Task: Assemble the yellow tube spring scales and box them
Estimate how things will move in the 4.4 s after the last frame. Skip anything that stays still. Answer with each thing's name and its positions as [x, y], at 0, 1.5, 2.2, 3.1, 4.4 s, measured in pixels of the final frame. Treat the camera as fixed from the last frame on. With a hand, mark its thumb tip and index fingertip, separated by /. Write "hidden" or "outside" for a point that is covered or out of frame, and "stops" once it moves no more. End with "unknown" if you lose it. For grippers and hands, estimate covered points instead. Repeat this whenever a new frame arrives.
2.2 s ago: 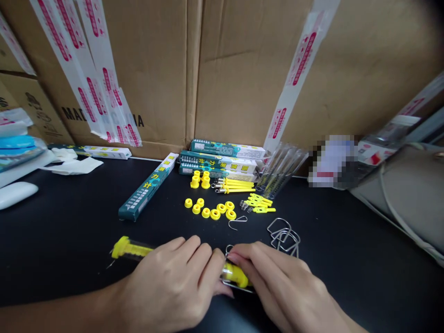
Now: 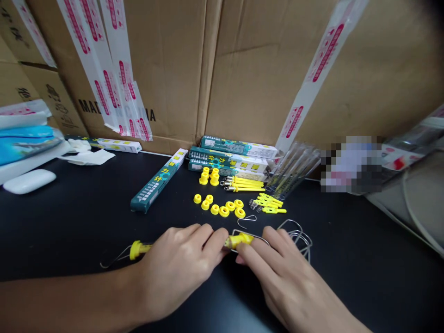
U-shaped metal wire handle: [250, 244] [250, 253] [250, 254] [259, 269] [268, 248]
left hand: [220, 242]/[221, 241] [222, 260]/[224, 255] [225, 261]/[228, 253] [219, 258]/[223, 250] [218, 251]/[222, 245]
right hand: [259, 257]/[240, 269] [255, 268]/[245, 287] [260, 274]/[251, 290] [272, 284]/[279, 308] [235, 255]/[260, 259]

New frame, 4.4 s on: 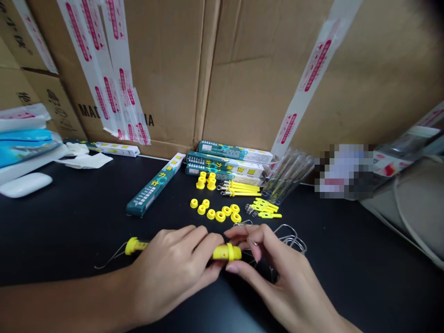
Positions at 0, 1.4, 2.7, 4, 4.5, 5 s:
U-shaped metal wire handle: [261, 253] [267, 247] [274, 252] [266, 234] stops
left hand: [213, 256]/[216, 250] [230, 260]/[218, 250] [230, 272]/[228, 245] [223, 264]/[216, 259] [223, 266]/[215, 262] [228, 266]/[224, 251]
right hand: [229, 260]/[254, 265] [238, 251]/[265, 263] [240, 255]/[265, 269] [233, 251]/[250, 253] [233, 247]/[255, 255] [231, 253]/[252, 258]

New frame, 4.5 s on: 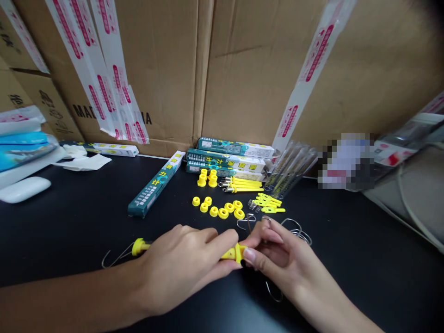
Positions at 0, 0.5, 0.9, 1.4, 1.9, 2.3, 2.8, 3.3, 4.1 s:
clear tube spring scale with yellow caps: [190, 250] [190, 250] [192, 247] [201, 242] [211, 227] [213, 227] [216, 228] [210, 236] [207, 240]
U-shaped metal wire handle: [271, 229] [272, 231] [278, 229] [282, 220] [279, 206] [280, 205] [285, 207] [288, 220] [290, 226]
left hand: [229, 263]/[220, 259] [234, 263]/[229, 248] [240, 256]/[221, 254] [215, 248]/[244, 236] [177, 253]/[189, 212] [169, 232]/[185, 223] [174, 229]/[189, 223] [172, 231]/[190, 236] [168, 244]/[186, 232]
right hand: [239, 245]/[261, 252] [236, 251]/[259, 254] [242, 249]/[265, 250] [246, 246]/[277, 240] [255, 226]/[272, 228] [254, 225]/[280, 227] [255, 228]/[292, 233] [251, 239]/[286, 247] [251, 245]/[290, 256]

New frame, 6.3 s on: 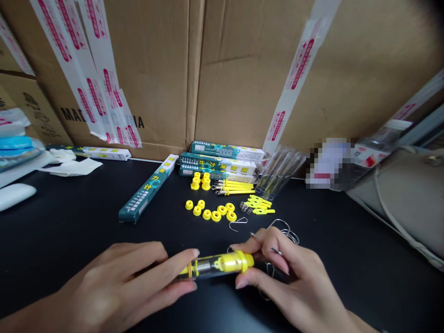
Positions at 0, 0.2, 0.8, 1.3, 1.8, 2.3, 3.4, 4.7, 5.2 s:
clear tube spring scale with yellow caps: [194, 269] [193, 260] [187, 267] [191, 264] [187, 262] [183, 256] [179, 259] stops
U-shaped metal wire handle: [276, 258] [273, 247] [266, 255] [266, 251] [259, 248] [251, 252] [240, 253] [237, 269] [244, 259]
left hand: [175, 272]/[194, 255] [179, 269]/[190, 249] [212, 261]/[218, 259] [220, 258]/[222, 260] [218, 262]/[222, 254] [214, 255]/[214, 243] [211, 255]/[214, 241] [212, 253]/[210, 244] [211, 252]/[211, 245]
right hand: [232, 275]/[280, 278] [231, 266]/[277, 267] [228, 263]/[269, 270] [232, 261]/[273, 270] [229, 262]/[261, 266] [247, 251]/[244, 262] [239, 263]/[228, 233] [234, 268]/[232, 273] [243, 251]/[240, 255]

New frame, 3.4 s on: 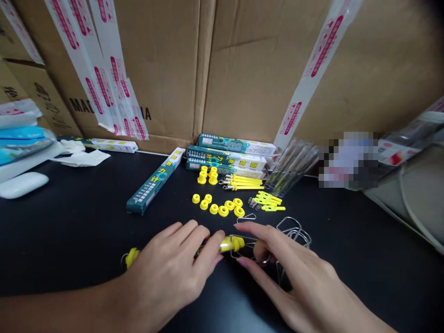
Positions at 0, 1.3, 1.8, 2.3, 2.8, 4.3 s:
U-shaped metal wire handle: [250, 249] [246, 265] [254, 255] [252, 251] [248, 255] [250, 242]
left hand: [220, 249]/[222, 235] [220, 247]/[217, 238] [220, 246]/[218, 240] [218, 249]/[224, 235] [207, 248]/[231, 234] [222, 244]/[225, 242]
right hand: [248, 259]/[237, 228] [242, 264]/[240, 268] [253, 247]/[250, 251] [251, 244]/[249, 248] [251, 246]/[245, 246] [251, 233]/[246, 234]

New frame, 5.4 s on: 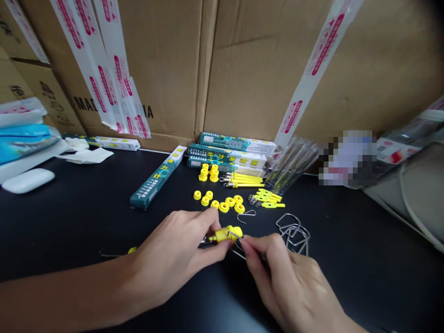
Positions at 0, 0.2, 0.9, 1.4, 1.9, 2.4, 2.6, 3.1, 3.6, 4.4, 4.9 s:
clear tube spring scale with yellow caps: [189, 244] [185, 242] [187, 251] [188, 255] [189, 253] [188, 250] stops
U-shaped metal wire handle: [248, 250] [246, 242] [247, 245] [247, 242] [249, 239] [246, 242] [246, 242] [246, 242] stops
left hand: [222, 240]/[214, 243] [214, 239]/[214, 241] [217, 250]/[219, 252] [220, 244]/[226, 255] [223, 245]/[220, 256] [220, 247]/[221, 254] [220, 245]/[222, 252] [217, 242]/[222, 250] [225, 247]/[223, 250] [224, 241]/[225, 252] [225, 248]/[220, 253]
right hand: [249, 249]/[246, 262] [244, 245]/[240, 254] [243, 243]/[246, 274] [242, 236]/[253, 268] [248, 236]/[249, 257] [260, 257]/[243, 233] [260, 256]/[245, 240] [257, 255]/[244, 240] [254, 255]/[235, 234] [251, 250]/[238, 233] [257, 256]/[242, 238]

